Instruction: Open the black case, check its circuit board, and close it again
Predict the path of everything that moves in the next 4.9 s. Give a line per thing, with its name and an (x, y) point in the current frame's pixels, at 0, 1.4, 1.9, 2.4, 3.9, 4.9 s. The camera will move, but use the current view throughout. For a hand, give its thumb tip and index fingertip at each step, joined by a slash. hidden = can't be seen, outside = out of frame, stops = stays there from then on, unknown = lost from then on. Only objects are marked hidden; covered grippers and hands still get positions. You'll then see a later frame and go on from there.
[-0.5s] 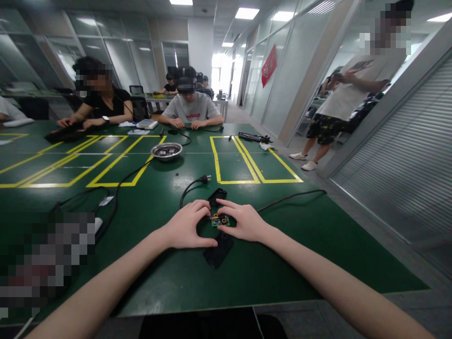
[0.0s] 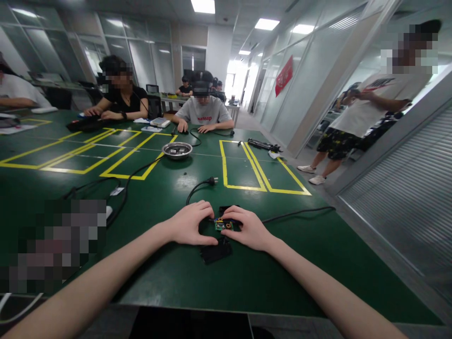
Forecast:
green circuit board with power cord: (224, 225) (215, 222) (214, 222) (213, 221) (215, 236) (215, 237)
black case base: (216, 250) (216, 236) stops
left hand: (217, 246)/(212, 223) (215, 222)/(214, 215) (208, 212)/(212, 213) (204, 205)/(207, 208) (206, 227)/(183, 230) (206, 234)/(195, 234)
right hand: (221, 233)/(219, 223) (222, 232)/(216, 219) (224, 233)/(214, 217) (231, 214)/(227, 213) (230, 231)/(253, 236) (229, 238)/(240, 242)

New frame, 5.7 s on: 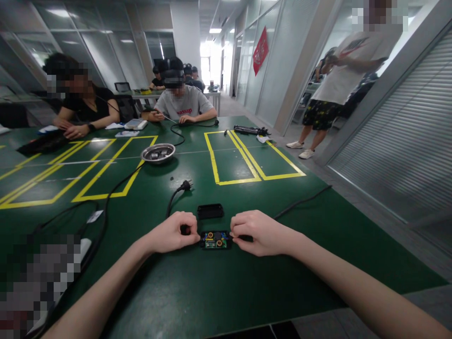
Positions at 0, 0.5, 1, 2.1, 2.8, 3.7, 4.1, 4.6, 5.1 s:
black case lid: (210, 211) (214, 220) (212, 234) (217, 237) (218, 237) (216, 232) (211, 230) (217, 226) (217, 227)
black case base: (215, 245) (215, 245) (217, 248) (217, 246) (218, 246) (217, 238) (211, 235) (217, 233) (217, 233)
left hand: (203, 237)/(190, 241) (212, 255)/(216, 207) (215, 251)/(222, 232) (212, 248)/(214, 234) (213, 247)/(210, 239) (219, 241)/(215, 232) (218, 234)/(212, 239) (218, 236)/(211, 227) (217, 234)/(216, 224)
right hand: (235, 240)/(239, 246) (226, 225)/(218, 214) (223, 236)/(224, 232) (222, 250)/(217, 239) (222, 251)/(220, 242) (220, 241)/(217, 231) (225, 235)/(216, 233) (222, 235)/(220, 222) (219, 234)/(218, 223)

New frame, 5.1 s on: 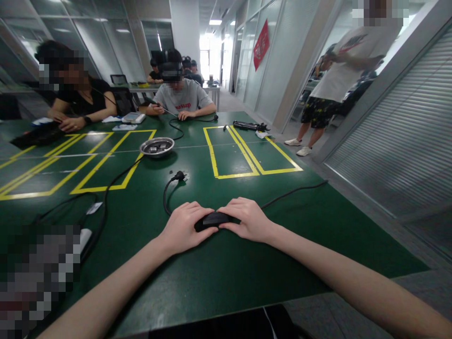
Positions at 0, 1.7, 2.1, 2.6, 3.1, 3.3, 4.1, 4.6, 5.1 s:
green circuit board with power cord: hidden hidden hidden hidden (287, 171) (286, 171) (295, 168) (262, 181) (226, 222)
black case lid: (215, 218) (285, 165) (292, 165) (291, 167) (292, 167) (292, 167) hidden hidden (209, 226)
black case base: (215, 224) (283, 168) (290, 168) (287, 170) (284, 175) (285, 175) (284, 174) (254, 185) (224, 241)
right hand: (218, 226)/(216, 216) (280, 167)/(287, 159) (288, 166)/(297, 160) (287, 167)/(293, 165) (296, 166)/(293, 169) (296, 168)/(296, 164) (285, 169)/(291, 164) (255, 186)/(254, 178) (227, 230)/(217, 219)

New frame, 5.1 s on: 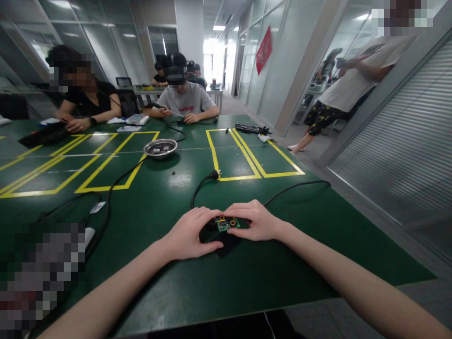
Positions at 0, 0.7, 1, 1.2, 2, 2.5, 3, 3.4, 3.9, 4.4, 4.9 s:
green circuit board with power cord: (227, 224) (231, 215) (216, 222) (217, 219) (215, 218) (215, 220) (215, 219) (214, 215) (214, 213) (215, 219) (216, 227)
black case lid: (210, 228) (212, 201) stops
black case base: (226, 243) (221, 240) (221, 240) (221, 240) (221, 240) (221, 240) (221, 240) (220, 239) (215, 227) (218, 230) (218, 230)
left hand: (221, 246)/(223, 218) (216, 234)/(217, 207) (215, 235)/(218, 210) (214, 234)/(217, 208) (207, 223)/(209, 207) (201, 219)/(191, 222) (206, 221)/(205, 208) (205, 215)/(205, 207) (204, 213)/(207, 203) (205, 220)/(200, 221) (208, 231)/(196, 231)
right hand: (228, 232)/(219, 221) (239, 213)/(243, 211) (227, 219)/(231, 220) (226, 218)/(230, 218) (225, 216)/(228, 216) (225, 219)/(224, 214) (221, 231)/(216, 201) (221, 227)/(217, 202) (221, 217)/(218, 199) (228, 210)/(233, 218) (228, 221)/(229, 225)

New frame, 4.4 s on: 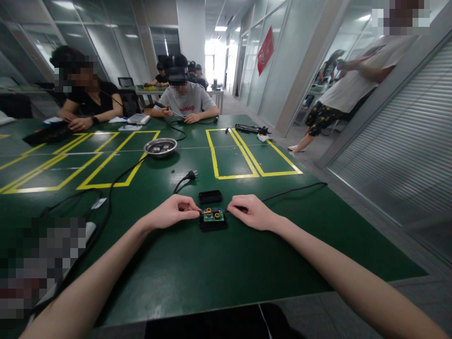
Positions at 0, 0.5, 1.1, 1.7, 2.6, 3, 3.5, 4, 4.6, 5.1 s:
black case lid: (210, 197) (210, 197) (210, 197) (210, 197) (210, 197) (213, 199) (213, 204) stops
left hand: (203, 216)/(198, 217) (205, 227)/(194, 228) (204, 224)/(195, 227) (201, 217)/(203, 219) (199, 212)/(206, 200) (211, 226)/(212, 195) (210, 231)/(213, 196) (209, 230)/(214, 202) stops
right hand: (226, 208)/(230, 216) (225, 218)/(227, 222) (226, 215)/(230, 221) (224, 209)/(235, 219) (223, 206)/(234, 217) (224, 204)/(224, 202) (224, 209)/(216, 195) (223, 212)/(217, 202) stops

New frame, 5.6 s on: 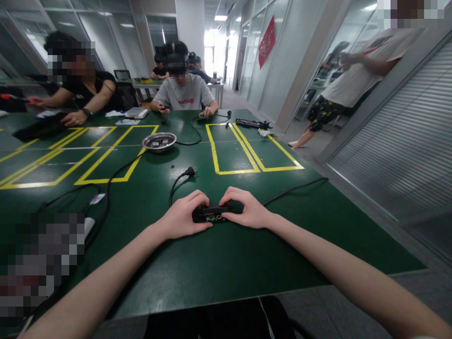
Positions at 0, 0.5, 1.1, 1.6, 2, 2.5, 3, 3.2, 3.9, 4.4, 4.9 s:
black case lid: (214, 210) (215, 209) (215, 209) (213, 206) (215, 206) (215, 206) (212, 209) (212, 207) (278, 152) (291, 159) (289, 164)
black case base: (215, 221) (216, 217) (215, 215) (214, 213) (215, 213) (215, 213) (216, 214) (216, 214) (275, 156) (289, 162) (284, 167)
left hand: (209, 223)/(207, 211) (211, 219)/(206, 214) (211, 217)/(213, 209) (214, 213)/(212, 205) (214, 214)/(211, 204) (215, 213)/(212, 205) (215, 213)/(211, 208) (215, 212)/(210, 210) (215, 220)/(220, 206) stops
right hand: (222, 214)/(221, 210) (223, 219)/(220, 212) (220, 217)/(221, 212) (225, 212)/(220, 214) (220, 216)/(216, 203) (219, 214)/(216, 203) (220, 216)/(207, 205) (222, 213)/(206, 206) (274, 158)/(278, 145) (285, 163)/(293, 156) (283, 166)/(291, 164)

